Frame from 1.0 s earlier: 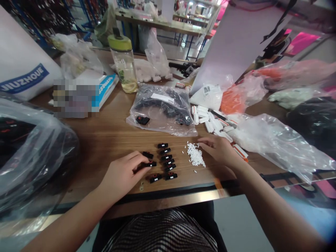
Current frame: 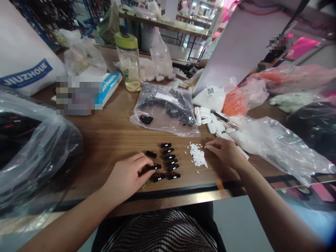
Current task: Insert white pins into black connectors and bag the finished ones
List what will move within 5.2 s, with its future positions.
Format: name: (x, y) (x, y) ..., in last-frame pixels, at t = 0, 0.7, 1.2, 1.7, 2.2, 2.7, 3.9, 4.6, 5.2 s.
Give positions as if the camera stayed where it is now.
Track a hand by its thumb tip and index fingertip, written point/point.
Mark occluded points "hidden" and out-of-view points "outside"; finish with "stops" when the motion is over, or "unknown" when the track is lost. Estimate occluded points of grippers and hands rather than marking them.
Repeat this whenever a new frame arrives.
left hand: (151, 170)/(150, 169) (152, 170)/(151, 168) (149, 172)/(149, 174) (151, 172)/(152, 171) (148, 173)/(148, 173) (150, 172)/(152, 170) (149, 174)/(151, 172) (148, 158)/(151, 153) (149, 158)/(152, 154)
right hand: (207, 146)/(205, 146) (203, 147)/(204, 150) (155, 167)/(156, 170) (156, 166)/(156, 170) (152, 167)/(156, 171) (158, 170)/(155, 173) (209, 148)/(208, 150) (210, 143)/(211, 147) (208, 144)/(206, 144)

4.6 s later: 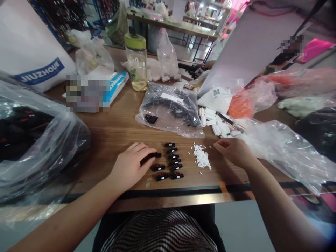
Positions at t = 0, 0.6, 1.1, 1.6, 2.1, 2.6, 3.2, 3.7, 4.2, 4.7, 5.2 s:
left hand: (152, 157)/(155, 152) (153, 157)/(155, 153) (153, 159)/(153, 158) stops
right hand: (214, 145)/(215, 149) (213, 145)/(210, 145) (188, 149)/(187, 152) (158, 154)/(158, 157) (158, 156)/(156, 158) (171, 151)/(167, 152) (212, 145)/(213, 152) (211, 146)/(211, 150) (200, 147)/(200, 150) (156, 156)/(158, 157) (158, 159)/(156, 161)

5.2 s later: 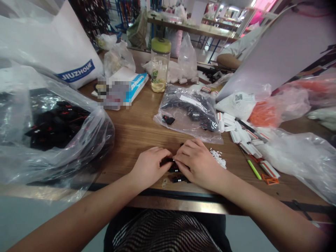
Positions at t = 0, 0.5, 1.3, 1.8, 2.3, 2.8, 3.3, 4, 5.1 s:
black connector: (169, 120) (169, 120) (172, 119) (176, 121) (178, 124) (172, 146) (171, 149) stops
left hand: (168, 161)/(169, 161) (169, 162)/(170, 161) (171, 121)/(170, 119) (177, 122)/(175, 122) (174, 124)/(178, 122) (171, 149)/(173, 147) (169, 150)/(173, 148) (170, 151)/(172, 149) (168, 153)/(170, 151)
right hand: (177, 161)/(174, 163) (206, 151)/(201, 152) (226, 151)/(227, 157) (225, 152)/(222, 154) (225, 153)/(223, 158) (228, 151)/(224, 153) (227, 153)/(224, 155) (230, 153)/(228, 156) (176, 147)/(176, 151)

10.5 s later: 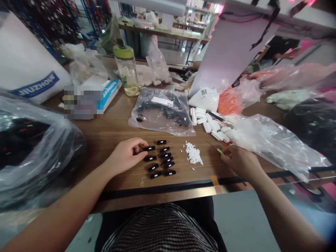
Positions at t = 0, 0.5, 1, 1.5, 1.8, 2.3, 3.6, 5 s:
black connector: (156, 175) (156, 175) (157, 181) (159, 182) (160, 182) (160, 181) (160, 181) (152, 183)
green-handled pick tool: (220, 152) (248, 160) (250, 160) (188, 176) (188, 175) (190, 178) (186, 180) (193, 166)
left hand: (143, 152)/(145, 147) (145, 169)/(146, 168) (155, 185)/(157, 180) (157, 185)/(159, 182) (157, 186)/(159, 183) (157, 185)/(159, 182) (157, 185)/(159, 182) (149, 171)/(151, 167)
right hand: (222, 154)/(222, 156) (237, 158)/(240, 156) (232, 159)/(231, 162) (177, 178)/(173, 181) (177, 176)/(174, 181) (179, 177)/(174, 182) (175, 177)/(169, 184) (180, 162)/(175, 169)

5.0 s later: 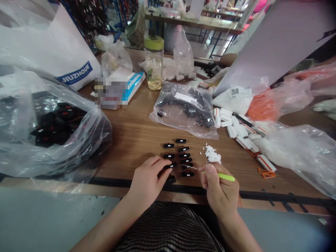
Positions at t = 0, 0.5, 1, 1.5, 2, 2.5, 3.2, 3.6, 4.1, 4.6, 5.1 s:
black connector: (170, 166) (171, 167) (172, 167) (171, 166) (172, 166) (172, 167) (169, 173) stops
green-handled pick tool: (222, 176) (207, 177) (207, 181) (206, 179) (206, 182) (203, 180) (213, 175) (202, 164) (202, 166) (199, 170) (195, 176)
left hand: (167, 168)/(170, 165) (167, 169)/(171, 166) (167, 169)/(171, 166) (167, 169)/(171, 166) (166, 169)/(171, 167) (166, 169)/(171, 167) (164, 174)/(169, 169) (166, 161)/(170, 157) stops
right hand: (204, 167)/(196, 172) (192, 162)/(185, 175) (191, 164)/(184, 176) (191, 163)/(184, 175) (190, 166)/(183, 177) (187, 166)/(181, 177) (198, 157)/(188, 168) (188, 151)/(181, 163) (187, 151)/(181, 165) (185, 155)/(179, 166) (180, 162)/(177, 171)

